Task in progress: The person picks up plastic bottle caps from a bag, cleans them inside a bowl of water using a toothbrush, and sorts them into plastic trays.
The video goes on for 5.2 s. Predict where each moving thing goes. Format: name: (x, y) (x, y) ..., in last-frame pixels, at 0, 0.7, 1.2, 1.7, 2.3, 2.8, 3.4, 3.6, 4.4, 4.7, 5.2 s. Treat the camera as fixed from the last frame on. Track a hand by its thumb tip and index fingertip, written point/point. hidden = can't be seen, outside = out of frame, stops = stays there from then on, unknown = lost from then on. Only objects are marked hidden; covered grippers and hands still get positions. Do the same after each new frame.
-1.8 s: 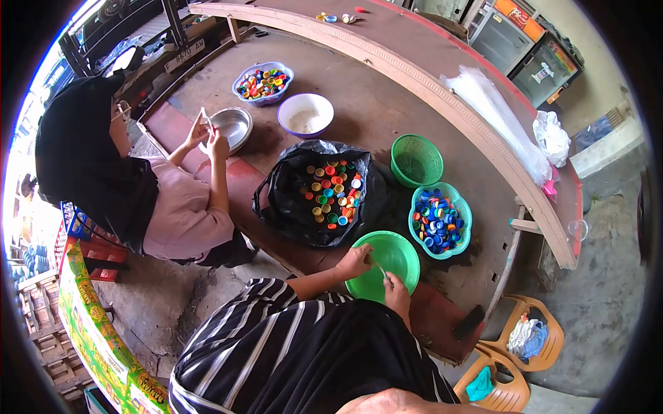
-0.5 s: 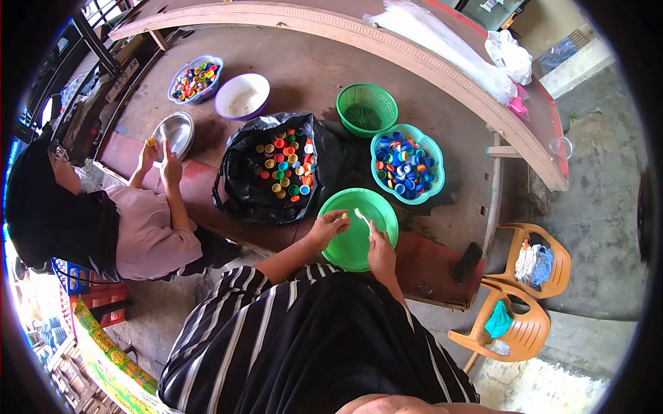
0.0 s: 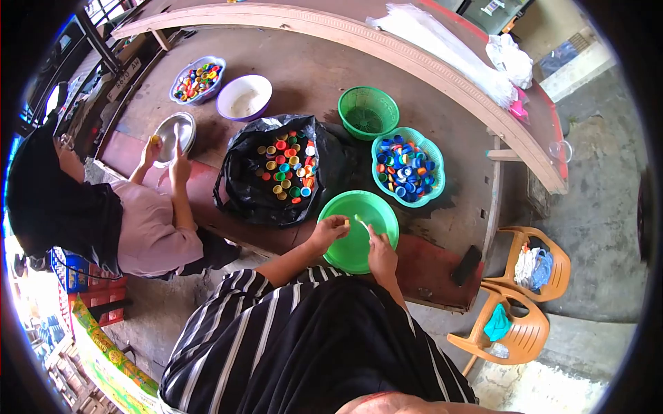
white and green toothbrush: (367, 228) (366, 233) (379, 223) (383, 219) (377, 204) (358, 232) (356, 233) (363, 241) (365, 227) stops
yellow-gold bottle cap: (346, 223) (346, 230) (351, 221) (378, 163) hidden hidden hidden hidden hidden hidden hidden
gold bottle cap: hidden hidden hidden hidden hidden hidden hidden (294, 177) (344, 224) stops
left hand: (348, 226)/(349, 221) (348, 236)/(346, 217) (353, 226)/(353, 207) (379, 169)/(381, 157) (297, 164)/(297, 152) (290, 166)/(288, 161) (292, 182)/(292, 177) (299, 177)/(295, 171) (345, 225)/(346, 220) (346, 229)/(346, 220) (347, 232)/(345, 224)
right hand: (372, 244)/(370, 228) (372, 244)/(369, 232) (383, 236)/(383, 224) (389, 234)/(390, 222) (383, 216)/(382, 206) (365, 238)/(362, 227) (366, 246)/(364, 235) (371, 245)/(369, 238) stops

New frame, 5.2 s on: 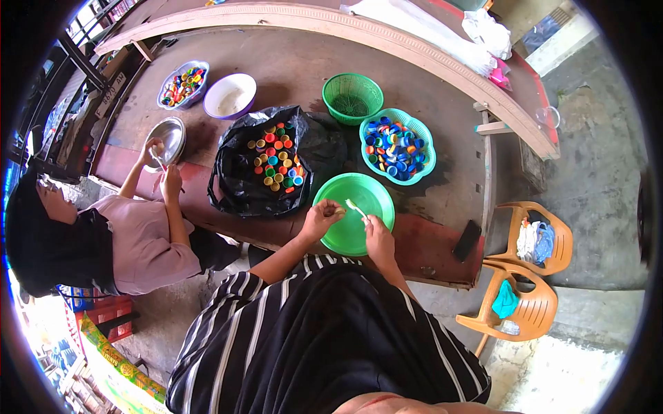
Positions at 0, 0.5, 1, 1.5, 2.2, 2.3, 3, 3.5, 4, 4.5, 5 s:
left hand: (342, 214)/(339, 206) (337, 208)/(335, 206) (340, 207)/(340, 204) (340, 206)/(341, 204) (336, 200)/(341, 202) (335, 202)/(341, 204) (330, 199)/(337, 206) (335, 200)/(338, 204) stops
right hand: (367, 223)/(367, 218) (363, 222)/(363, 217) (366, 218)/(368, 214) (368, 220)/(367, 213) (361, 234)/(360, 209) (364, 231)/(365, 207) (362, 232)/(359, 210) (365, 230)/(362, 208) (364, 235)/(363, 210) (363, 231)/(360, 207) (370, 227)/(367, 205)

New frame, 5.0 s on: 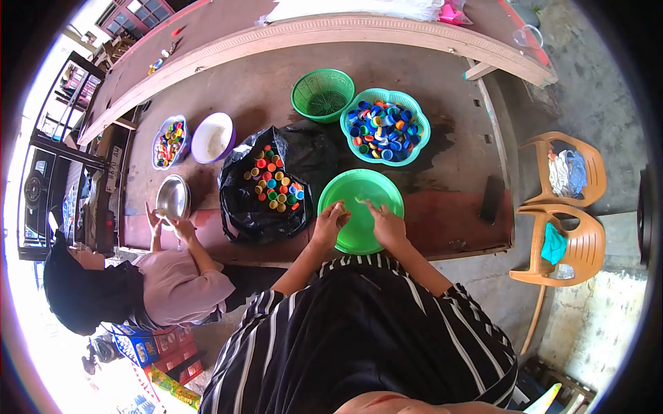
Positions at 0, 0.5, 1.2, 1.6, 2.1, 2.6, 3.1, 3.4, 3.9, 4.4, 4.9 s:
white and green toothbrush: (368, 205) (369, 209) (364, 207) (367, 207) (358, 209) (352, 215) (362, 213) (366, 211) (360, 213) (358, 210) (366, 210)
right hand: (379, 221)/(369, 199) (376, 222)/(366, 203) (376, 217)/(366, 201) (377, 217)/(367, 203) (374, 224)/(365, 207) (368, 229)/(358, 212) (374, 227)/(364, 211) (379, 225)/(371, 208) (373, 228)/(365, 211) (371, 223)/(361, 209) (374, 222)/(369, 208)

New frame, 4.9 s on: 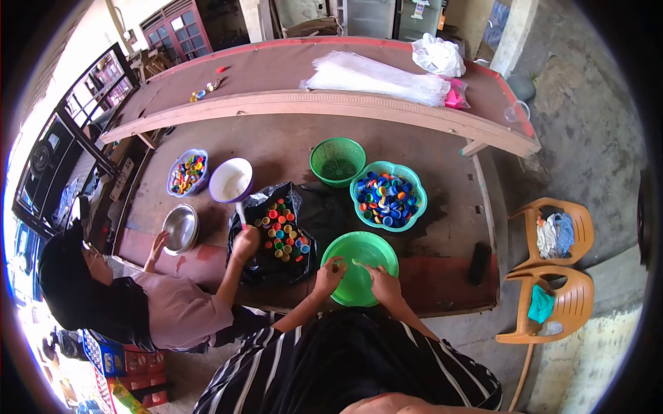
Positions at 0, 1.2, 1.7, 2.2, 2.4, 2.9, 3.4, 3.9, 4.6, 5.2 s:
white and green toothbrush: (366, 267) (378, 275) (367, 265) (364, 254) (365, 255) (364, 265) (357, 268) (359, 264) (359, 270) (360, 270)
gold bottle cap: (341, 265) (344, 261) (374, 204) hidden hidden hidden hidden hidden hidden hidden
gold bottle cap: hidden hidden hidden hidden hidden hidden (278, 246) (338, 261) (340, 267) (340, 270)
left hand: (345, 270)/(341, 262) (347, 269)/(347, 261) (377, 211)/(376, 196) (320, 229)/(305, 217) (347, 225)/(334, 212) (293, 247)/(293, 241) (287, 250)/(286, 246) (335, 258)/(335, 254) (344, 271)/(341, 262) (341, 269)/(341, 263)
right hand: (372, 278)/(368, 266) (394, 282)/(386, 273) (382, 274)/(376, 264) (376, 262)/(371, 252) (378, 265)/(372, 254) (376, 275)/(372, 264) (372, 283)/(367, 272) (369, 277)/(370, 272) (369, 277)/(376, 281) (370, 276)/(368, 267)

